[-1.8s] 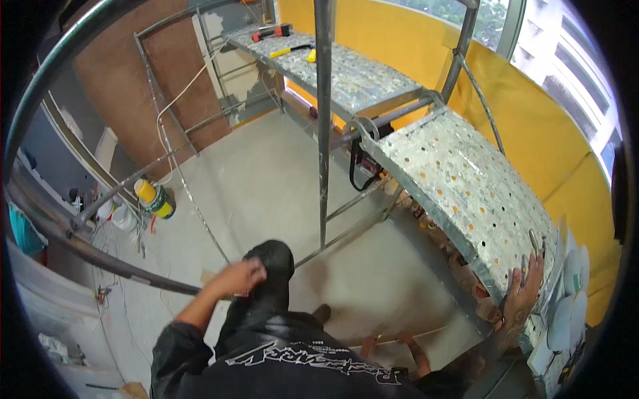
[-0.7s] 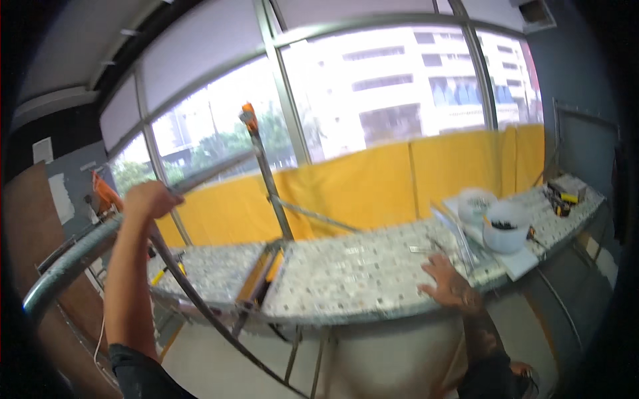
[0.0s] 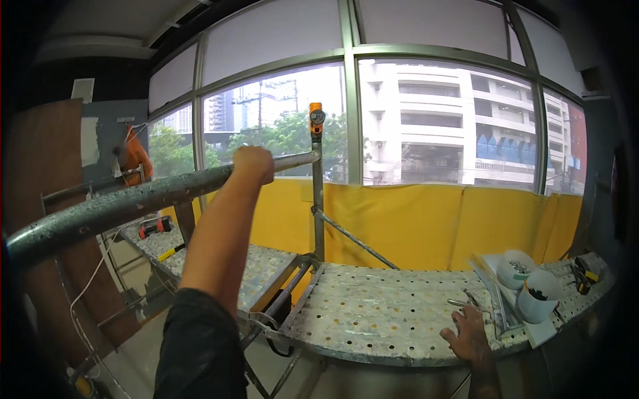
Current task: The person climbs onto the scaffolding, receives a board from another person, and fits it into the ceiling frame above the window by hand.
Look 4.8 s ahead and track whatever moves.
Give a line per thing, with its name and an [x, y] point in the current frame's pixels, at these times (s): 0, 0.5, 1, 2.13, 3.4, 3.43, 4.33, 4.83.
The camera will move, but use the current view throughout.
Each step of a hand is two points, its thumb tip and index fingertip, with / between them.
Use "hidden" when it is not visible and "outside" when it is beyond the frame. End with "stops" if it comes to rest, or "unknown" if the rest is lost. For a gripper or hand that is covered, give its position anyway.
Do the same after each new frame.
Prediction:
left hand: [263, 175]/[257, 166] [292, 185]/[274, 176] [278, 179]/[274, 180] [284, 179]/[277, 181] [294, 188]/[281, 197] [294, 190]/[280, 200] [255, 208]/[242, 204] [255, 208]/[239, 209]
right hand: [443, 333]/[456, 314] [449, 335]/[465, 315] [447, 335]/[462, 314] [450, 336]/[455, 322] [373, 248]/[376, 254] [364, 238]/[366, 243] [266, 177]/[274, 190] [263, 178]/[271, 193]

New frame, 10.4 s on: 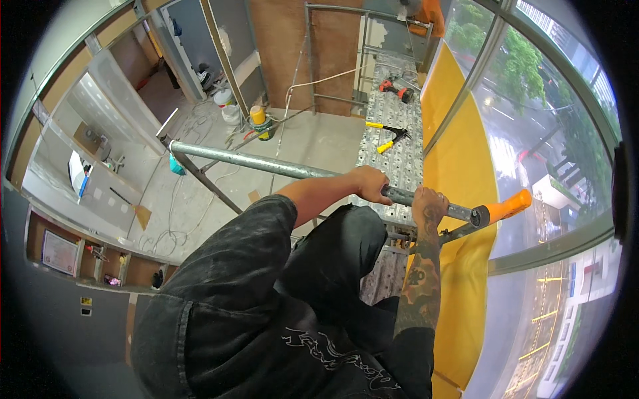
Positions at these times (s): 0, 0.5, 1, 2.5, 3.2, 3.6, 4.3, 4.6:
left hand: [388, 203]/[377, 189] [389, 203]/[377, 188] [389, 203]/[378, 187] [380, 196]/[369, 182] [377, 196]/[366, 182] [375, 186]/[362, 177] [372, 187]/[365, 175] [365, 177]/[371, 166]
right hand: [421, 185]/[422, 192] [419, 184]/[422, 192] [420, 185]/[423, 192] [413, 183]/[414, 192] [412, 184]/[411, 191] [411, 182]/[410, 191] [397, 192]/[404, 191] [380, 250]/[386, 246]

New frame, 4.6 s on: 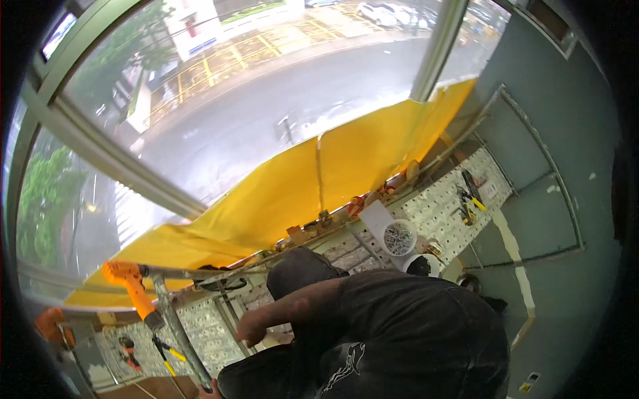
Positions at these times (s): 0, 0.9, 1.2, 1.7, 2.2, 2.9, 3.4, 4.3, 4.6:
left hand: [214, 381]/[203, 379] [215, 380]/[217, 390] [223, 379]/[214, 385] stops
right hand: [253, 342]/[246, 335] [263, 325]/[266, 317] [265, 331]/[263, 321] [265, 334]/[263, 325] [264, 330]/[262, 321] stops

